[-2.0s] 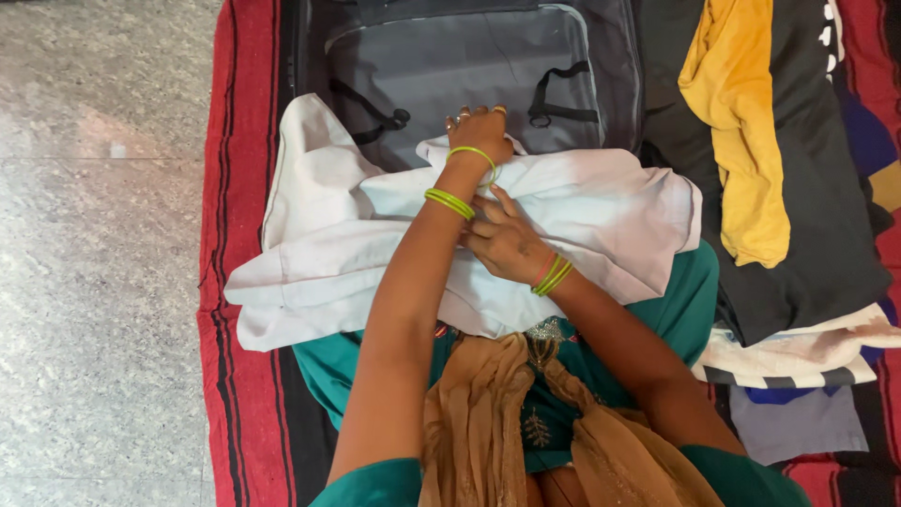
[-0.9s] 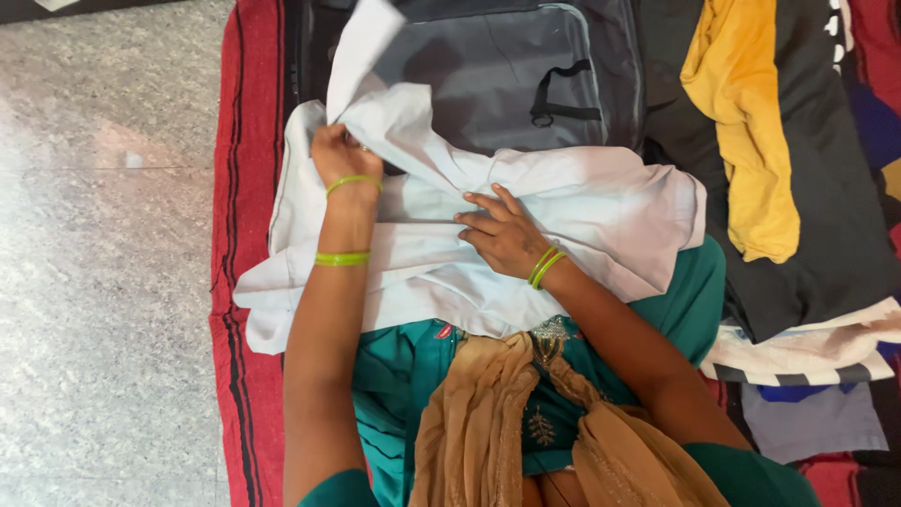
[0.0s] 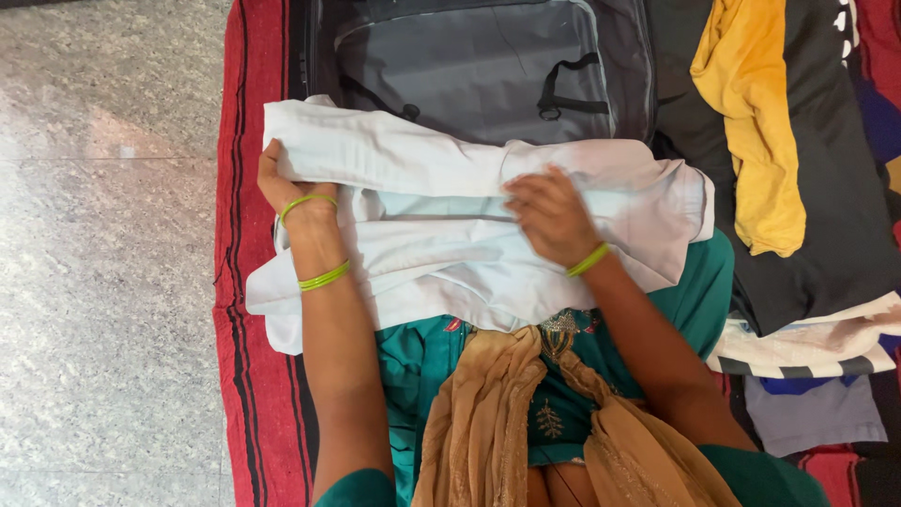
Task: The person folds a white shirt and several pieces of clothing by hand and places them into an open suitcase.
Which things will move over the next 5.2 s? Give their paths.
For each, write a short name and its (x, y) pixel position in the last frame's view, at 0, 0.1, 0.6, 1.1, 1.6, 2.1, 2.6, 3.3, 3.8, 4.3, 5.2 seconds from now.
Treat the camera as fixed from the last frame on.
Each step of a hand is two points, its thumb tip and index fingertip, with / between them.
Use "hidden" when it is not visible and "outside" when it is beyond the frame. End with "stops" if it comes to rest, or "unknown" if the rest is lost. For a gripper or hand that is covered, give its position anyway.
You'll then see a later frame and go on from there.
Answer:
white shirt: (479, 225) (478, 227) (477, 226) (491, 215) (486, 213) (476, 214) (478, 217) (487, 219) (484, 181) (473, 202) (474, 217)
left hand: (273, 142)/(287, 114) (274, 142)/(288, 113) (280, 138)/(297, 109) (313, 145)/(323, 122) (288, 177)/(295, 160) (270, 184)/(274, 167) (266, 174)/(227, 162) (328, 155)/(319, 140) (268, 75)/(250, 72) (281, 106)/(263, 97) (410, 203)/(415, 184)
right hand: (522, 215)/(513, 210) (562, 186)/(566, 170) (615, 177)/(644, 171) (665, 117)/(688, 109) (657, 109)/(674, 102) (662, 115)/(666, 109) (669, 109)/(672, 109) (664, 108)/(673, 116) (695, 74)/(708, 86) (659, 90)/(673, 98) (627, 209)/(626, 196)

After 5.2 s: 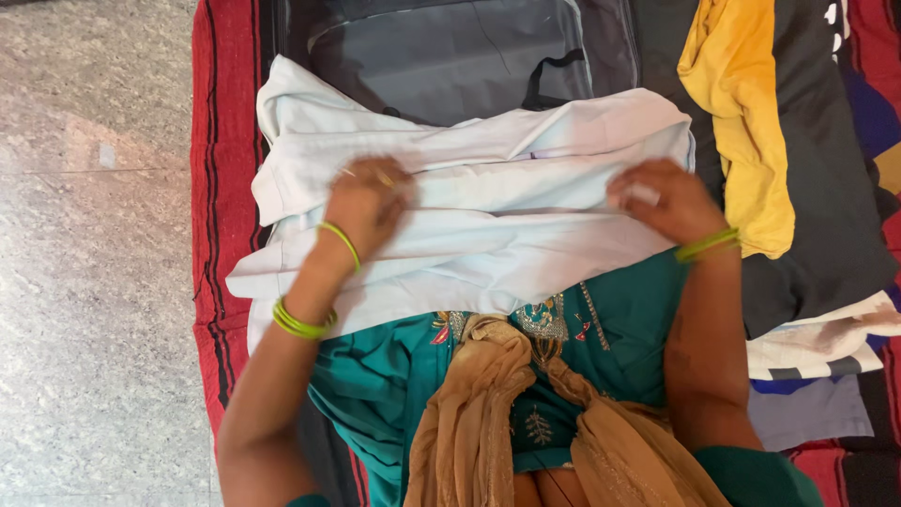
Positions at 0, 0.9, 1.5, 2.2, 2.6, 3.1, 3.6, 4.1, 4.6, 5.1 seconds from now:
white shirt: (465, 211) (467, 204) (471, 206) (482, 233) (479, 232) (483, 223) (485, 222) (485, 207) (486, 197) (493, 214)
left hand: (399, 198)/(403, 177) (466, 322)/(492, 237) (351, 285)/(375, 262) (321, 336)/(351, 306) (388, 314)/(376, 265) (367, 144)/(366, 118) (310, 123)/(279, 109) (264, 101)/(259, 92) (243, 114)/(233, 110) (255, 112)/(247, 109)
right hand: (621, 201)/(620, 187) (632, 220)/(623, 210) (667, 230)/(655, 220) (690, 282)/(676, 269) (647, 258)/(642, 237) (570, 108)/(577, 85) (575, 110)/(588, 115) (570, 97)/(577, 96) (581, 104)/(577, 89) (474, 161)/(461, 147)

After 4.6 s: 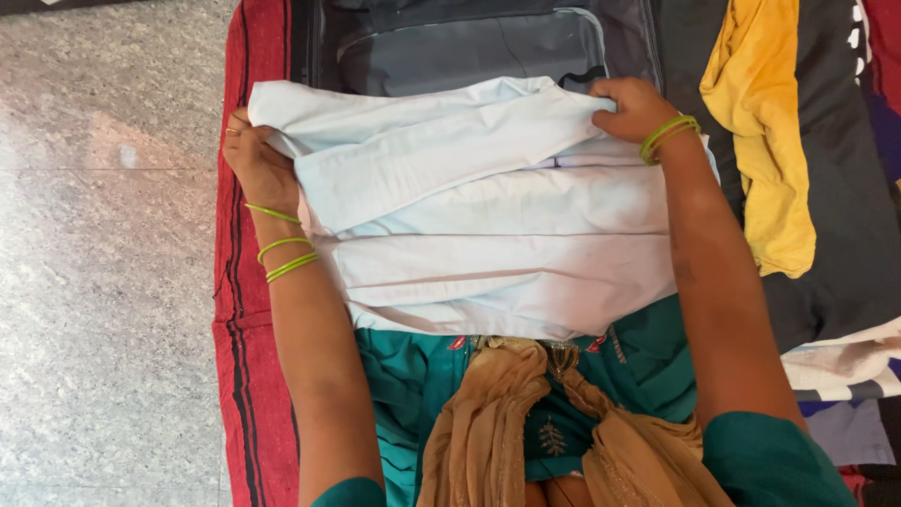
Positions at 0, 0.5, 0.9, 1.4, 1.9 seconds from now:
white shirt: (500, 211) (506, 228) (506, 231) (508, 231) (505, 202)
left hand: (267, 127)/(258, 123) (278, 126)/(270, 122) (286, 124)/(273, 116) (313, 122)/(309, 110) (261, 132)/(260, 121)
right hand: (594, 123)/(590, 108) (488, 176)/(476, 162) (464, 171)/(465, 168) (529, 118)/(518, 106) (821, 2)/outside

